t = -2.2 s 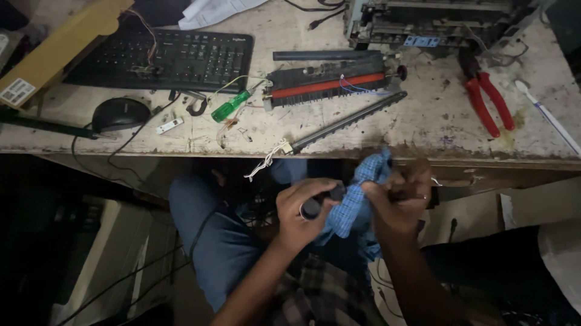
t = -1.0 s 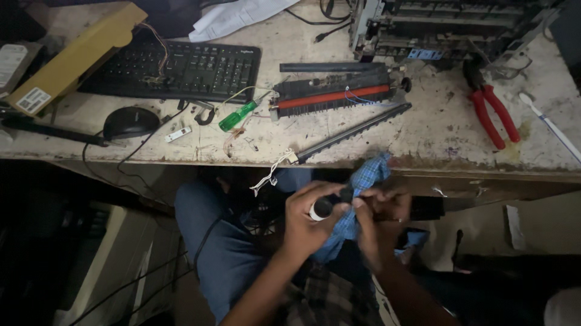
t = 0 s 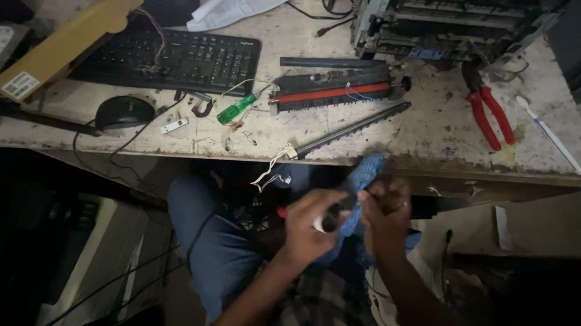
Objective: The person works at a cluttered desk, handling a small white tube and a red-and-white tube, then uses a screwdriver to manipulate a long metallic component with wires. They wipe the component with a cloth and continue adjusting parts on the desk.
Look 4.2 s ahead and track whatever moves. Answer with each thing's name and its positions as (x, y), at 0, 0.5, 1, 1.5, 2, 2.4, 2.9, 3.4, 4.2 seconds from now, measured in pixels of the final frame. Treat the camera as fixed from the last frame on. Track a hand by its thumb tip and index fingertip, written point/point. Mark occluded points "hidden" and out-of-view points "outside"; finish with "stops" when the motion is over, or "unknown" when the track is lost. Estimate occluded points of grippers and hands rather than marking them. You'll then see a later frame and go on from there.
red-and-white tube: (309, 219) (296, 197) (297, 193) (294, 193) (300, 200) (293, 197) (298, 205) (293, 202) (292, 205)
blue checked cloth: (359, 199) (377, 270) stops
small black plastic end cap: (349, 199) (320, 182) (322, 167) (325, 170) (332, 177) (324, 171) (332, 180) (327, 180) (322, 181)
left hand: (341, 218)/(342, 195) (325, 190)/(319, 175) (322, 181)/(317, 165) (323, 181)/(316, 166) (332, 188)/(324, 170) (325, 182)/(317, 168) (333, 194)/(325, 174) (329, 194)/(321, 175) (319, 195)/(317, 176)
right hand: (362, 197)/(385, 190) (427, 215)/(442, 179) (337, 243)/(334, 162) (342, 239)/(351, 174) (334, 239)/(343, 176) (330, 237)/(346, 181) (336, 230)/(346, 167) (414, 211)/(347, 185) (367, 204)/(334, 184)

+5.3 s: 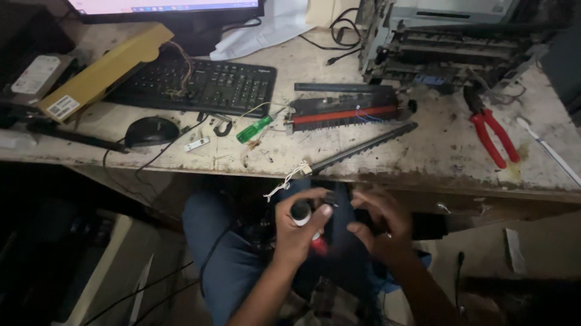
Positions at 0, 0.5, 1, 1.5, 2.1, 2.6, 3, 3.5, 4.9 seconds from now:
red-and-white tube: (307, 225) (333, 254) (285, 228) (335, 187) (346, 182) (258, 162) (231, 153) (223, 146) (226, 149)
small black plastic end cap: (330, 200) (355, 225) (454, 139) stops
long screwdriver with clear handle: (488, 89) (488, 89) (488, 89) (488, 89) (488, 89) (488, 89) (488, 89) (477, 91) (275, 166)
left hand: (328, 208)/(327, 196) (342, 227)/(354, 220) (343, 228)/(312, 197) (418, 217)/(425, 193) (425, 187)/(431, 170) (336, 169)/(328, 140) (293, 157)/(289, 155) (280, 157)/(273, 159) (275, 144)/(271, 154)
right hand: (348, 226)/(355, 192) (361, 230)/(358, 210) (447, 150)/(461, 132) (444, 140)/(476, 109) (447, 135)/(472, 120) (451, 139)/(471, 134) (455, 136)/(477, 122) (473, 126)/(472, 128) (319, 131)/(308, 156)

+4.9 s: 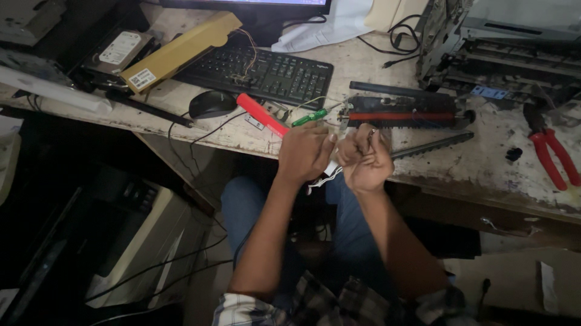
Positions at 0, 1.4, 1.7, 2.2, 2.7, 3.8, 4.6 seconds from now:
long screwdriver with clear handle: (370, 145) (356, 127) (387, 175) (375, 146) (385, 156) (381, 129) (384, 154)
right hand: (381, 127)/(366, 150) (368, 119)/(356, 145) (407, 178)/(373, 184) (389, 140)/(363, 160) (394, 153)/(365, 162) (394, 116)/(375, 150) (392, 143)/(376, 167)

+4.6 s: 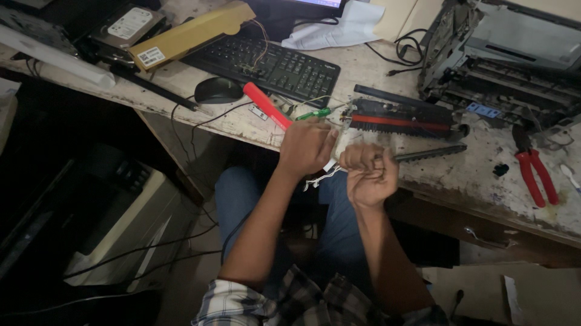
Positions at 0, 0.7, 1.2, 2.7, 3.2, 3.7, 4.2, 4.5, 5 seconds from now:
long screwdriver with clear handle: (381, 158) (356, 128) (383, 171) (349, 121) (368, 140) (367, 144) (339, 118) (359, 130) (366, 141)
left hand: (336, 131)/(331, 139) (333, 138)/(331, 136) (335, 131)/(329, 139) (332, 134)/(329, 135) (334, 131)/(326, 141) (333, 133)/(326, 139) (331, 144)/(328, 138) (332, 136)/(328, 136) (334, 133)/(328, 137)
right hand: (390, 149)/(372, 170) (369, 116)/(354, 142) (394, 172)/(367, 180) (353, 110)/(343, 137) (381, 132)/(358, 153) (374, 139)/(354, 155) (344, 104)/(341, 132) (375, 121)/(355, 147) (381, 134)/(357, 156)

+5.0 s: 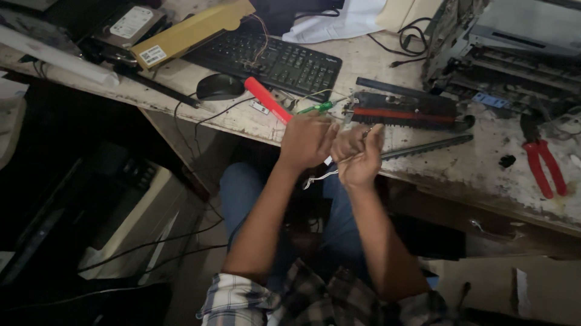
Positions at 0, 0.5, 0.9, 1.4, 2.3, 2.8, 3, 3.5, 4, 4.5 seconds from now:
red-and-white tube: (289, 120) (290, 121) (288, 121) (288, 121) (379, 229) (366, 228) (363, 232) (370, 240) (369, 254) (372, 261)
long screwdriver with clear handle: (369, 134) (375, 143) (351, 122) (415, 135) (539, 250) (498, 222) (485, 219) (471, 218) (463, 232) (468, 209)
left hand: (337, 127)/(331, 131) (336, 126)/(329, 134) (335, 134)/(331, 130) (335, 130)/(329, 135) (399, 218)/(390, 209) (359, 168)/(385, 191) (356, 160)/(386, 190) (359, 166)/(389, 192) (362, 180)/(388, 204) (372, 191)/(396, 211)
right hand: (384, 127)/(360, 149) (388, 139)/(363, 158) (359, 111)/(350, 141) (431, 133)/(399, 153) (573, 255)/(507, 261) (534, 231)/(469, 240) (516, 222)/(456, 232) (497, 217)/(443, 230) (486, 229)/(438, 238) (487, 204)/(447, 230)

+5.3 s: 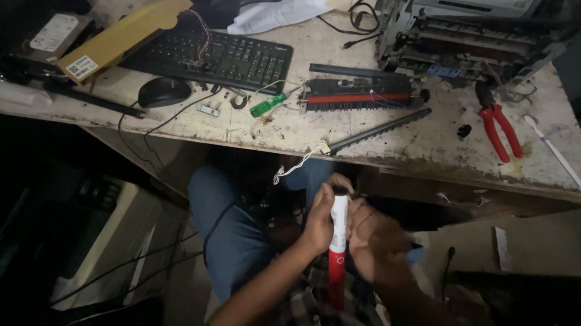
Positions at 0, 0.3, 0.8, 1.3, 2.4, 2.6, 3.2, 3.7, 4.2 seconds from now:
red-and-white tube: (338, 251) (340, 253) (338, 250) (333, 230) (330, 241) (332, 242) (339, 248) (335, 247) (349, 244)
long screwdriver with clear handle: (390, 249) (361, 260) (403, 159) (406, 174) (376, 238) (372, 249) (422, 175) (345, 258) (448, 212)
left hand: (321, 185)/(350, 195) (334, 186)/(356, 194) (326, 185)/(352, 191) (321, 161)/(345, 168) (315, 171)/(342, 183) (318, 170)/(343, 182) (328, 176)/(354, 192) (331, 182)/(352, 188) (354, 195)/(366, 190)
right hand: (372, 244)/(372, 250) (342, 268)/(356, 254) (420, 148)/(396, 182) (425, 170)/(388, 190) (390, 236)/(369, 236) (373, 254)/(358, 242) (442, 164)/(411, 191) (333, 261)/(335, 239) (484, 210)/(432, 224)

